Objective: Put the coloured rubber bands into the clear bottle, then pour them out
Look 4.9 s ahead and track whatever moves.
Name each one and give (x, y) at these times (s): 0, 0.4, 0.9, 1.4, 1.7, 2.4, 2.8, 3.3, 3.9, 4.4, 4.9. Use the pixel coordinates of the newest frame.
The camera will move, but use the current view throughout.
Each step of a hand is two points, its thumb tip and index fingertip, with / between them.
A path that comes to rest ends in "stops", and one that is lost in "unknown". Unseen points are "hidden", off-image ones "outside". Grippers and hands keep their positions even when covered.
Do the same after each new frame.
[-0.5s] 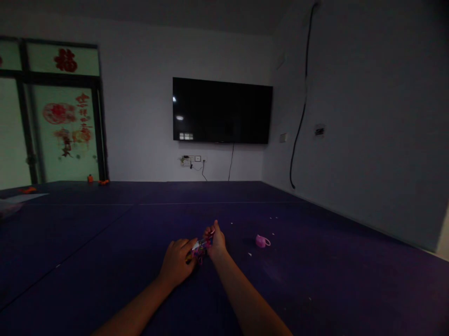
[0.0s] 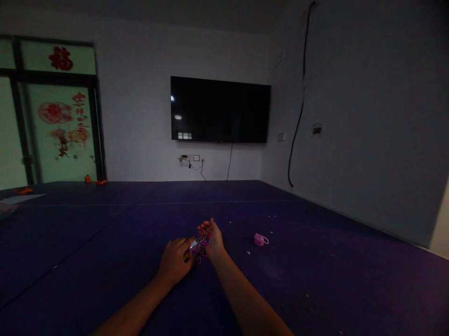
small clear plastic bottle: (194, 247) (194, 248) (195, 248) (193, 246) (190, 243) (191, 243) (192, 245) (192, 245) (186, 237) (176, 231) (180, 233)
bunch of coloured rubber bands: (204, 245) (202, 247) (201, 248) (199, 248) (197, 251) (199, 253) (203, 255) stops
left hand: (192, 253)/(196, 241) (192, 254)/(195, 244) (193, 254)/(196, 243) (190, 251)/(195, 241) (188, 251)/(192, 237) (190, 249)/(194, 236) (191, 251)/(194, 237) (192, 251)/(195, 238) (191, 242)/(188, 230) (183, 234)/(178, 231) (186, 238)/(182, 230)
right hand: (211, 217)/(206, 225) (210, 215)/(200, 224) (207, 215)/(198, 226) (205, 215)/(189, 228) (201, 216)/(187, 229) (207, 217)/(199, 214) (213, 215)/(204, 212) (209, 212)/(198, 213) (213, 204)/(206, 207) (198, 230)/(193, 232) (191, 234)/(188, 231)

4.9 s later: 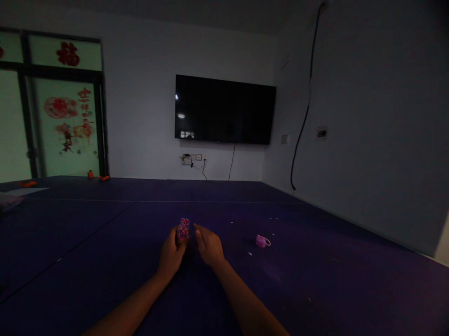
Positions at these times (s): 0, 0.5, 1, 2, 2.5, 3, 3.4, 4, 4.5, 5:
small clear plastic bottle: (182, 231) (186, 236) (187, 238) (185, 239) (184, 237) (180, 232) (180, 232) (181, 232) (184, 233) (194, 244)
left hand: (188, 236)/(184, 228) (190, 238)/(188, 230) (189, 243)/(189, 233) (190, 243)/(189, 235) (190, 241)/(188, 230) (187, 235)/(182, 227) (187, 235)/(181, 227) (187, 236)/(182, 227) (188, 237)/(184, 228) (193, 248)/(197, 236)

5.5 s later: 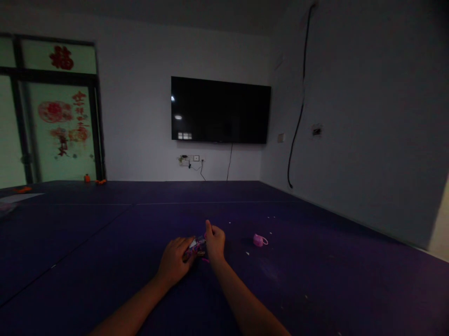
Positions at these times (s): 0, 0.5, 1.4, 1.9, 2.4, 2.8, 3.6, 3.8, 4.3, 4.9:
small clear plastic bottle: (194, 247) (194, 249) (196, 249) (194, 248) (193, 245) (191, 242) (191, 239) (188, 237) (174, 232) (182, 235)
bunch of coloured rubber bands: (205, 256) (205, 256) (206, 245) (207, 241) (199, 258) stops
left hand: (196, 252)/(196, 241) (197, 254)/(197, 242) (194, 254)/(197, 243) (193, 252)/(196, 239) (194, 250)/(194, 237) (194, 248)/(193, 234) (194, 247)/(192, 233) (192, 244)/(188, 231) (182, 235)/(175, 228) (184, 239)/(182, 230)
right hand: (208, 221)/(207, 238) (209, 220)/(207, 236) (215, 227)/(208, 234) (223, 226)/(212, 228) (213, 211)/(200, 218) (214, 207)/(201, 212) (215, 207)/(203, 211) (216, 210)/(205, 214) (192, 245)/(186, 242) (193, 235)/(189, 226)

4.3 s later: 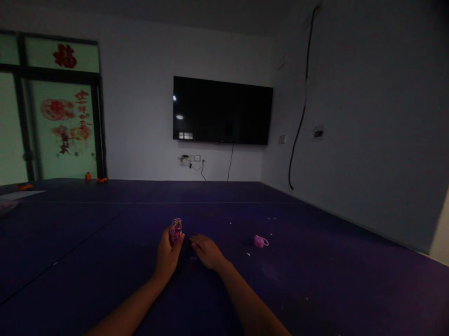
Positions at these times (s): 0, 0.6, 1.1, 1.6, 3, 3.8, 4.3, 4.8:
small clear plastic bottle: (175, 231) (183, 235) (184, 238) (182, 237) (178, 233) (180, 233) (181, 235) (186, 241)
bunch of coloured rubber bands: (194, 258) (194, 258) (194, 258) (194, 258) (194, 258) (195, 250) (195, 242) (195, 232)
left hand: (183, 234)/(176, 227) (185, 239)/(183, 229) (188, 243)/(188, 233) (187, 241)/(186, 231) (184, 236)/(179, 228) (184, 237)/(179, 228) (183, 239)/(181, 229) (186, 245)/(188, 234)
right hand: (192, 244)/(187, 242) (194, 235)/(190, 226) (200, 229)/(190, 226) (198, 228)/(187, 229) (201, 234)/(204, 245) (190, 259)/(187, 248) (197, 252)/(187, 253) (196, 233)/(193, 232)

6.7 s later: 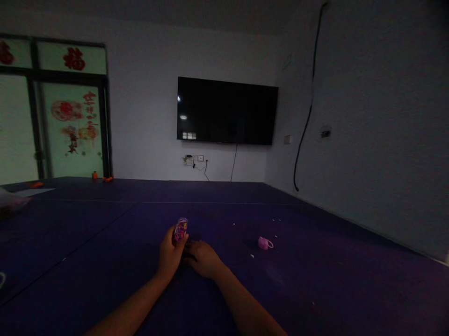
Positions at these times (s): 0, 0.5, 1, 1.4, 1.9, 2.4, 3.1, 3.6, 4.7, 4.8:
right hand: (186, 260)/(182, 255) (203, 233)/(202, 251) (190, 241)/(191, 254) (193, 240)/(188, 248) (194, 255)/(191, 244) (198, 253)/(190, 254) (196, 256)/(191, 253) (197, 251)/(190, 252) (202, 257)/(195, 254) unknown

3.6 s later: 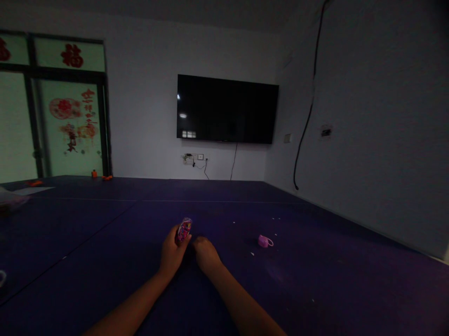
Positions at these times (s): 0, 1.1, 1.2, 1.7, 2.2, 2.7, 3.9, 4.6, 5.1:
bunch of coloured rubber bands: hidden (199, 252) hidden hidden hidden hidden hidden (196, 237) (197, 232)
left hand: (190, 235)/(184, 226) (190, 235)/(185, 226) (190, 235)/(185, 226) (191, 236)/(187, 227) (190, 236)/(185, 226) (190, 234)/(184, 225) (190, 235)/(185, 227) (183, 239)/(185, 229) (189, 241)/(192, 232)

